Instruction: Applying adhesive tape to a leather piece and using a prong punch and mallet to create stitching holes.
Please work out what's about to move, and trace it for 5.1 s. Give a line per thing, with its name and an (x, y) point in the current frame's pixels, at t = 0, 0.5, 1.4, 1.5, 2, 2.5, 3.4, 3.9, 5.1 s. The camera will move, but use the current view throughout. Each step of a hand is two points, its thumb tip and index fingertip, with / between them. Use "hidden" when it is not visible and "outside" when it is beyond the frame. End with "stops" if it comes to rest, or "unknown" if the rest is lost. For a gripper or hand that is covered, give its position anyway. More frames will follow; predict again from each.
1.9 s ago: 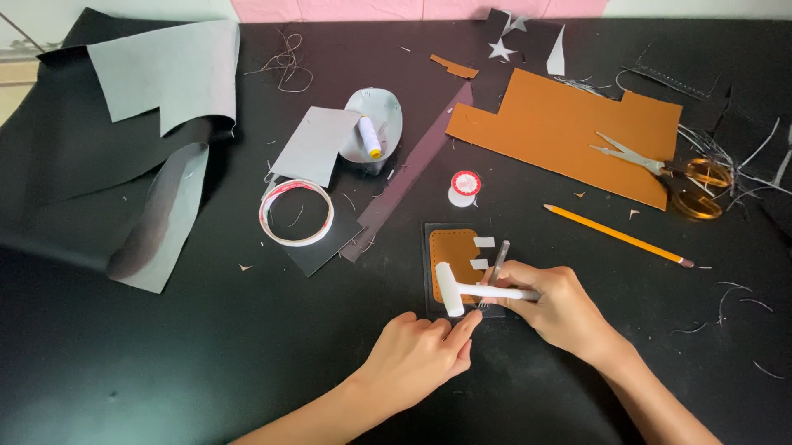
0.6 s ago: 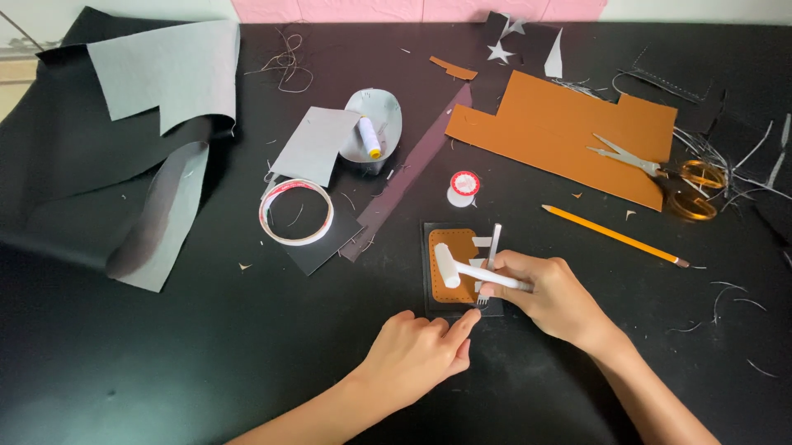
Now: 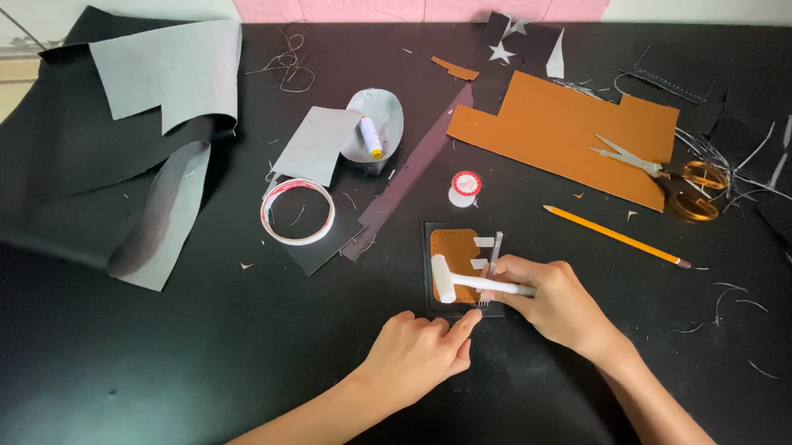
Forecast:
white mallet: (473, 282) (473, 279) (474, 279) (475, 279) (473, 281) (474, 281) (474, 301) (473, 306) (475, 283)
metal prong punch: (491, 267) (491, 267) (493, 267) (493, 266) (493, 267) (491, 269) (497, 285) (498, 289) (495, 269)
right hand: (484, 296)/(495, 291) (484, 296)/(493, 289) (486, 294)/(495, 291) (485, 293)/(496, 292) (486, 295)/(495, 291) (486, 295)/(495, 292) (496, 304)/(489, 304) (496, 307)/(491, 305) (486, 297)/(495, 294)

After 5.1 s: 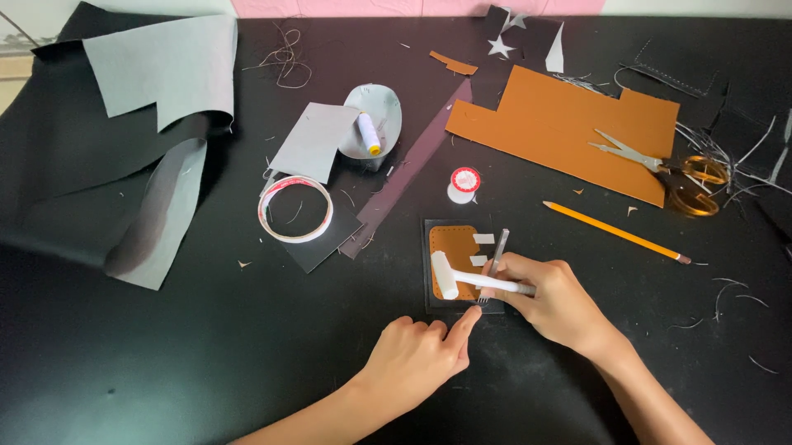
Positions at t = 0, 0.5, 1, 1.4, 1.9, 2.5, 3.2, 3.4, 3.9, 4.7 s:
white mallet: (474, 279) (475, 279) (474, 284) (473, 295) (472, 300) (475, 278) (472, 279) (473, 279) (474, 278) (472, 287)

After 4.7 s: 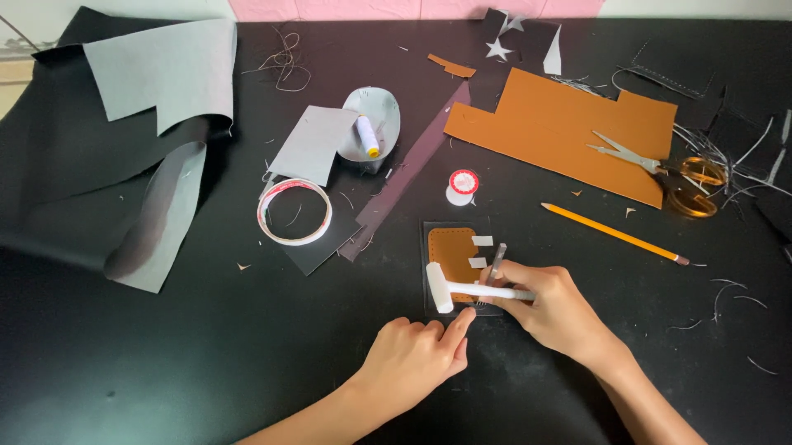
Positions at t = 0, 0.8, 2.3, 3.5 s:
white mallet: (470, 289) (473, 302) (535, 356) (571, 283)
left hand: (456, 337)/(465, 310) (453, 338)/(462, 311) (507, 287)/(484, 288) (504, 295)/(498, 282)
right hand: (485, 300)/(492, 296) (493, 304)/(488, 303) (543, 351)/(534, 327) (626, 346)/(599, 313)

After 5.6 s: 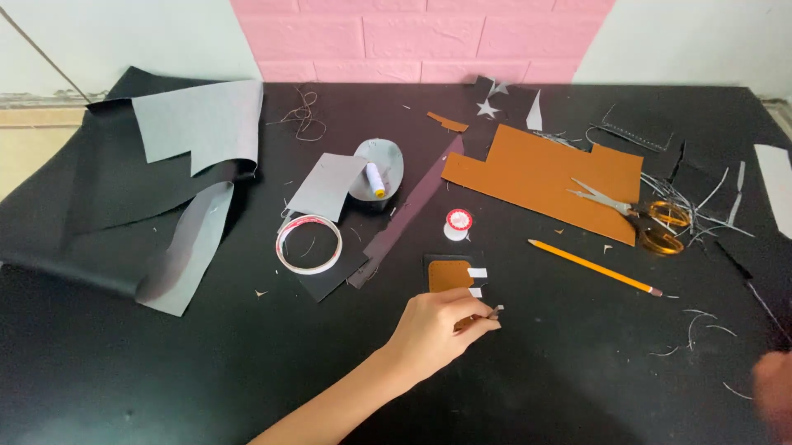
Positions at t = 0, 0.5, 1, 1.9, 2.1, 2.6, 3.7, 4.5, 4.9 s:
white mallet: hidden (691, 276) (590, 317) (535, 351) (565, 309) (552, 316) (558, 308) (527, 268) (527, 268)
left hand: (499, 323)/(490, 318) (499, 324)/(491, 319) (498, 324)/(491, 319) (499, 323)/(491, 319) (500, 323)/(491, 318) (500, 323)/(490, 319) (496, 324)/(488, 319) (459, 328)/(465, 333) (457, 328)/(454, 340)
right hand: (733, 352)/(733, 347) (662, 372)/(661, 365) (647, 377)/(643, 364) (612, 369)/(597, 392) (610, 364)/(607, 369) (621, 361)/(618, 374) (617, 362)/(612, 375) (475, 321)/(473, 315) (480, 333)/(481, 324)

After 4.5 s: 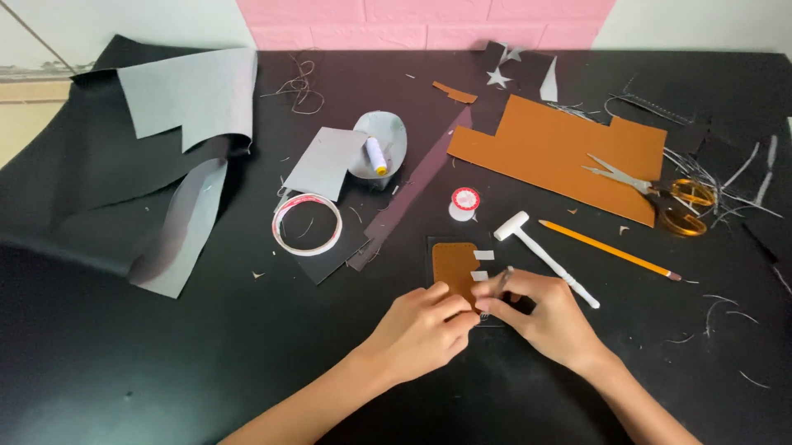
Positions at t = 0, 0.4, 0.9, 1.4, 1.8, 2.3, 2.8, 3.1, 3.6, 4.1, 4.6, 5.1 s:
metal prong punch: (499, 286) (497, 297) (513, 285) (506, 286) (503, 286) (499, 290) (494, 294) (499, 293) (496, 295) stops
left hand: (462, 315)/(468, 320) (460, 315)/(457, 327) (450, 318)/(454, 328) (449, 315)/(449, 325) (448, 318)/(447, 325) (448, 318)/(447, 327) (446, 316)/(445, 328) (448, 317)/(446, 327) (448, 318)/(447, 327) (447, 318)/(447, 327) (448, 314)/(456, 320) (493, 301)/(490, 298)
right hand: (479, 308)/(477, 301) (484, 320)/(485, 311) (496, 302)/(496, 303) (485, 306)/(485, 304) (483, 307)/(482, 304) (482, 309)/(482, 305) (480, 316)/(481, 310) (484, 312)/(482, 306) (481, 313)/(481, 308) (477, 315)/(478, 310) (478, 318)/(476, 314) (507, 310)/(506, 280)

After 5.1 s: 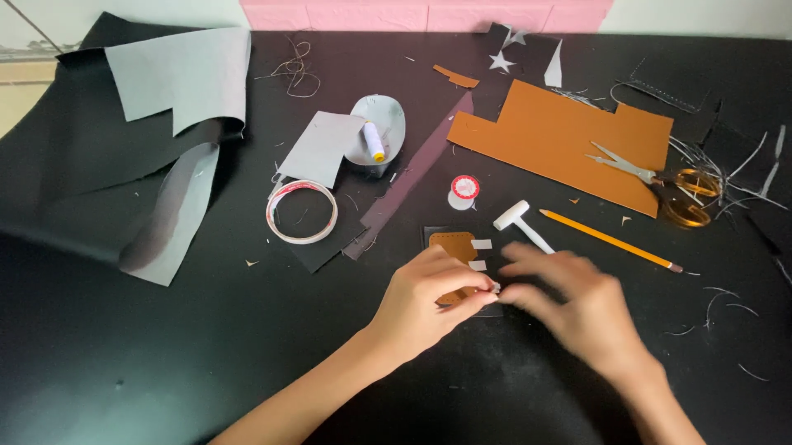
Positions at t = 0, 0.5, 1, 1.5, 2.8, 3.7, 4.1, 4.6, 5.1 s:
white mallet: (540, 242) (540, 242) (540, 242) (540, 242) (570, 272) (554, 296) (563, 292) (558, 289) (768, 215)
left hand: (491, 291)/(488, 288) (486, 295)/(482, 289) (450, 306)/(443, 308) (490, 303)/(484, 288) (487, 302)/(476, 295) (494, 298)/(489, 280) stops
right hand: (505, 300)/(505, 270) (494, 292)/(491, 279) (502, 290)/(501, 284) (492, 299)/(489, 288) (635, 332)/(620, 307) (628, 353)/(616, 317) (634, 347)/(617, 329) (645, 334)/(639, 332) (725, 314)/(712, 307)

